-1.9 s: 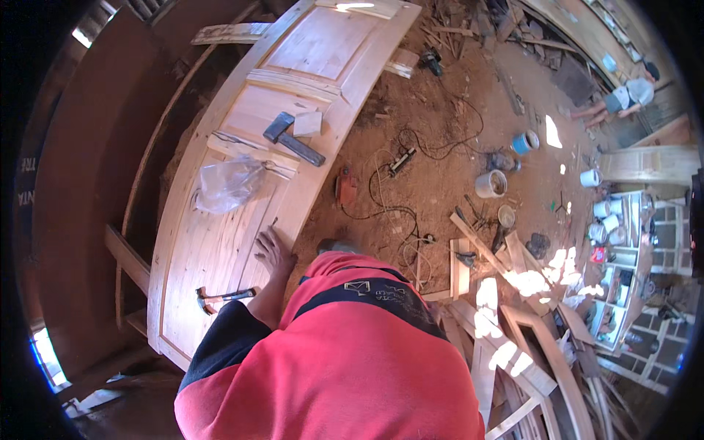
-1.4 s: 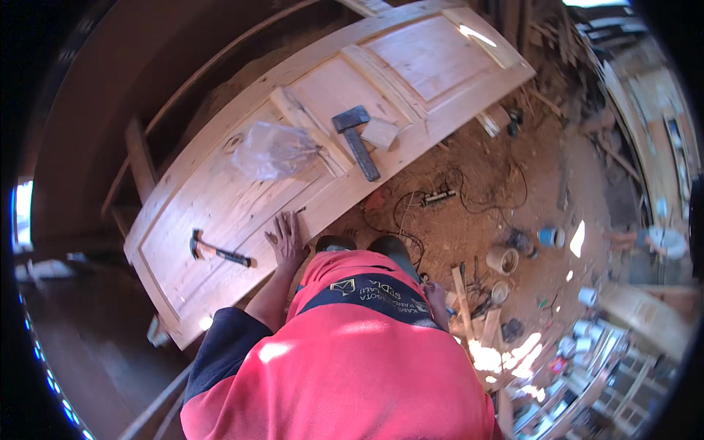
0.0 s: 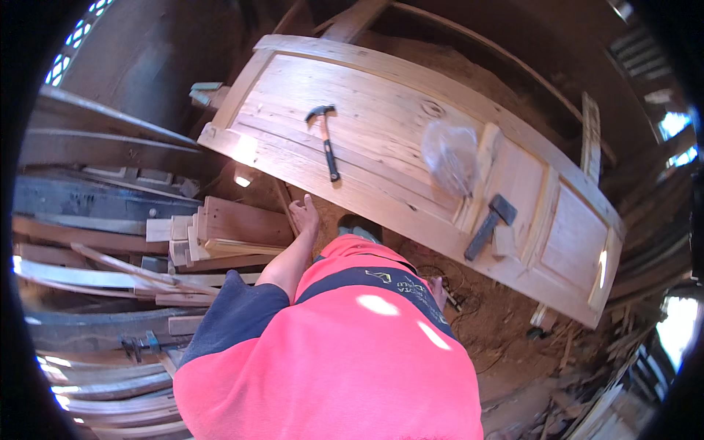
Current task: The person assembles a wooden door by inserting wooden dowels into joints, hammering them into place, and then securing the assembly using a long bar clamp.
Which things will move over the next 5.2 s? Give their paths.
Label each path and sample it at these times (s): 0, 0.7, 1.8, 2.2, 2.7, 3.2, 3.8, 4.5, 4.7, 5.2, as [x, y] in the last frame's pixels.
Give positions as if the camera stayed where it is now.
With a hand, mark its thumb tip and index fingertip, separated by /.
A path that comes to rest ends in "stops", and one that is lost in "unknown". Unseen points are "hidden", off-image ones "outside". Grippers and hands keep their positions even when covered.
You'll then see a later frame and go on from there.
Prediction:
left hand: [305, 195]/[297, 201] [302, 180]/[320, 196] [303, 168]/[305, 187] [375, 184]/[367, 166] [473, 273]/[500, 261] [462, 259]/[491, 256] [513, 292]/[534, 287] [532, 321]/[546, 315] [513, 328]/[523, 320] [466, 331]/[463, 320]

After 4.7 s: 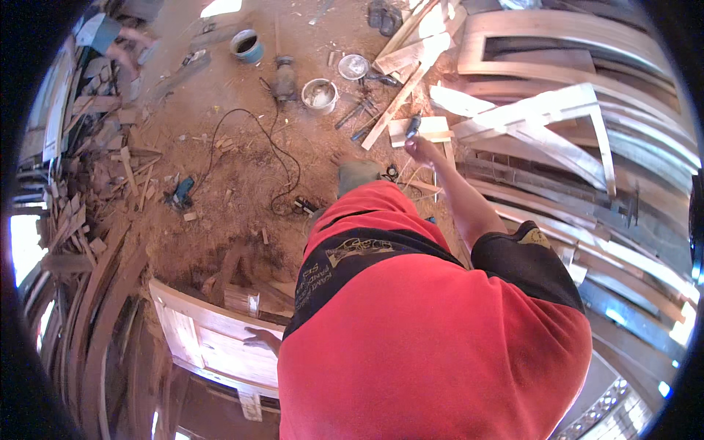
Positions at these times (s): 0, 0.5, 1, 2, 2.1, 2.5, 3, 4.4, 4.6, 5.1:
clear plastic bag: [394, 389] [394, 389] [394, 389] [394, 389] [394, 389] [394, 389] [394, 389] [326, 284] [317, 278] [318, 233]
small square wooden block: [347, 368] [347, 368] [347, 368] [347, 368] [347, 368] [347, 368] [347, 368] [347, 368] [346, 368] [318, 365]
left hand: [278, 287]/[269, 295] [340, 278]/[345, 283] [338, 274]/[337, 279] [397, 352]/[400, 359] [398, 358]/[402, 363] [400, 366]/[407, 374] [404, 367]/[416, 367] [338, 362]/[335, 357] [343, 357]/[344, 366] [324, 375]/[309, 361]
right hand: [405, 150]/[407, 148] [362, 128]/[364, 128] [313, 131]/[313, 129] [279, 241]/[275, 237] [282, 247]/[278, 244] [302, 240]/[298, 234] [309, 242]/[306, 235] [311, 323]/[315, 319] [318, 336]/[317, 331] [301, 294]/[301, 295]

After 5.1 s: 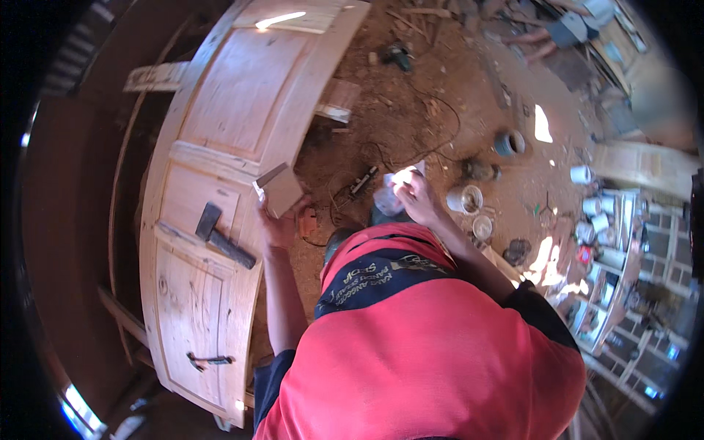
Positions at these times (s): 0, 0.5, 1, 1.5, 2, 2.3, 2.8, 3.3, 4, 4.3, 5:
clear plastic bag: [391, 196] [375, 188] [399, 205] [389, 195] [399, 224] [392, 243] [402, 244] [418, 259] [412, 254] stops
small square wooden block: [279, 189] [379, 177] hidden hidden hidden hidden hidden hidden hidden hidden hidden
left hand: [262, 196]/[277, 175] [374, 175]/[388, 157] [388, 203]/[389, 197] [407, 207]/[412, 199] [343, 196]/[341, 184] [303, 174]/[311, 148] [297, 173]/[294, 143] [292, 174]/[282, 159] [288, 161]/[282, 155] [299, 165]/[293, 153] [300, 160]/[286, 131]
right hand: [399, 185]/[393, 183] [402, 208]/[400, 198] [433, 221]/[432, 212] [444, 231]/[444, 224] [410, 252]/[417, 243] [388, 275]/[398, 268] [401, 261]/[401, 260] [422, 266]/[421, 267] [347, 302]/[342, 304] [305, 299]/[301, 297] [363, 305]/[363, 304]

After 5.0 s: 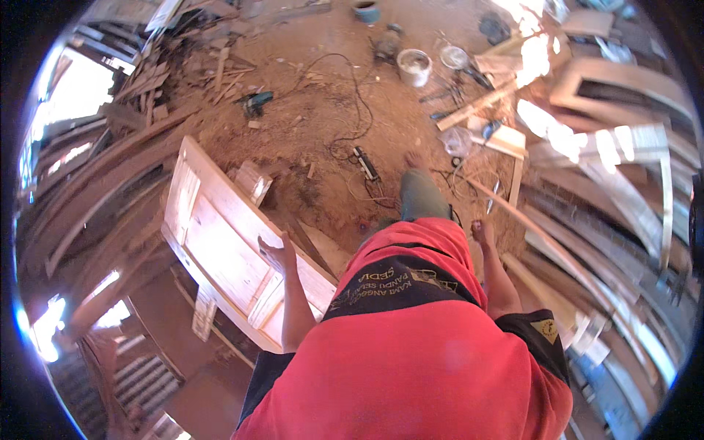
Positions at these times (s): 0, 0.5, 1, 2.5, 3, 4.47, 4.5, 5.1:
dark square-headed mallet: [314, 324] [314, 324] [314, 324] [317, 329] [236, 165] [244, 67] [240, 72] [190, 157]
left hand: [289, 231]/[263, 234] [301, 259]/[289, 265] [328, 251]/[310, 267] [320, 303]/[327, 302] [276, 150]/[275, 158] [209, 150]/[200, 160] stops
right hand: [474, 222]/[475, 221] [454, 159]/[455, 158] [438, 105]/[436, 102] [345, 141]/[345, 142] [260, 152]/[272, 160] [259, 65]/[263, 61] [254, 71]/[258, 68] [201, 149]/[208, 145]

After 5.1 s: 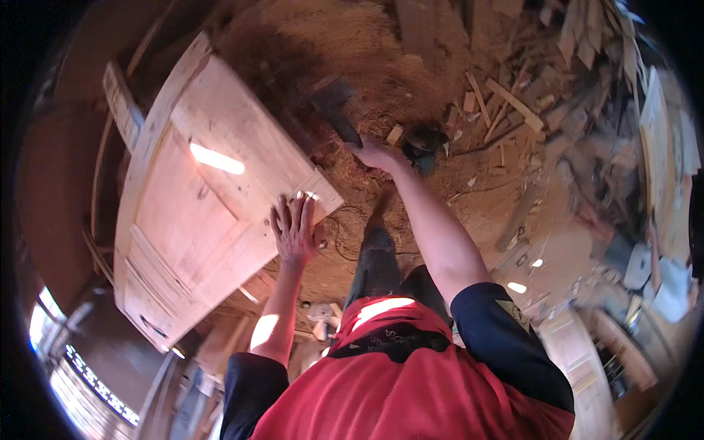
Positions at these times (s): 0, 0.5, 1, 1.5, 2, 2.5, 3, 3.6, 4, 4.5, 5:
dark square-headed mallet: [340, 117] [439, 166] [459, 221] [456, 208] [373, 171] [387, 147] [358, 80] [398, 111] [369, 199] [373, 267] [353, 278]
left hand: [320, 222]/[308, 198] [330, 216]/[313, 196] [384, 266]/[366, 253] [248, 189]/[237, 187] [253, 164]/[234, 163] [259, 163]/[239, 164] [282, 215]/[273, 207] [389, 318]/[389, 315] [368, 303]/[373, 291] [362, 317]/[365, 316] [351, 328]/[350, 328]
right hand: [348, 144]/[357, 144] [421, 211]/[428, 216] [468, 265]/[470, 271] [464, 229]/[468, 234] [388, 165]/[397, 145] [377, 138]/[386, 130] [337, 106]/[352, 110] [387, 188]/[400, 188] [364, 297]/[375, 292] [342, 303]/[346, 295] [335, 285]/[337, 278]

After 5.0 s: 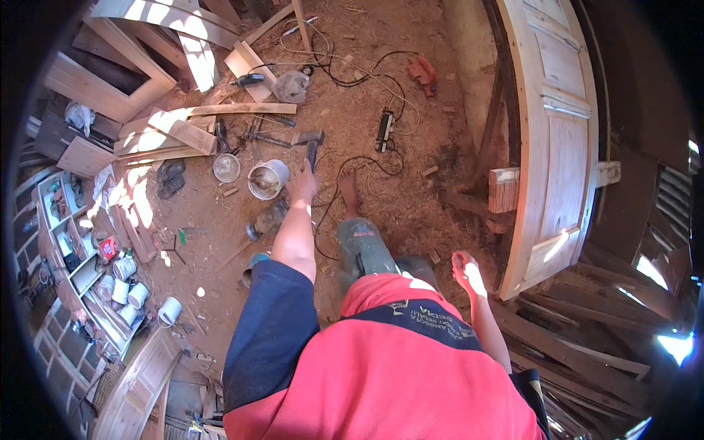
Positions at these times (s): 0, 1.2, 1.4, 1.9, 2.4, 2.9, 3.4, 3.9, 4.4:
dark square-headed mallet: [310, 148] [332, 129] [332, 129] [332, 129] hidden hidden hidden hidden hidden
left hand: [314, 178]/[307, 169] [308, 204]/[303, 208] [318, 216]/[309, 220] [306, 140]/[302, 141] [317, 160]/[309, 162] [320, 140]/[312, 140] [319, 130]/[310, 133] [313, 148]/[305, 151] [286, 82]/[281, 85]
right hand: [455, 259]/[454, 258] [456, 221]/[456, 217] [461, 178]/[461, 173] [504, 85]/[512, 76] [511, 70]/[525, 58] [510, 71]/[525, 58] [511, 67]/[526, 52] [511, 72]/[530, 54] [501, 51]/[513, 36]

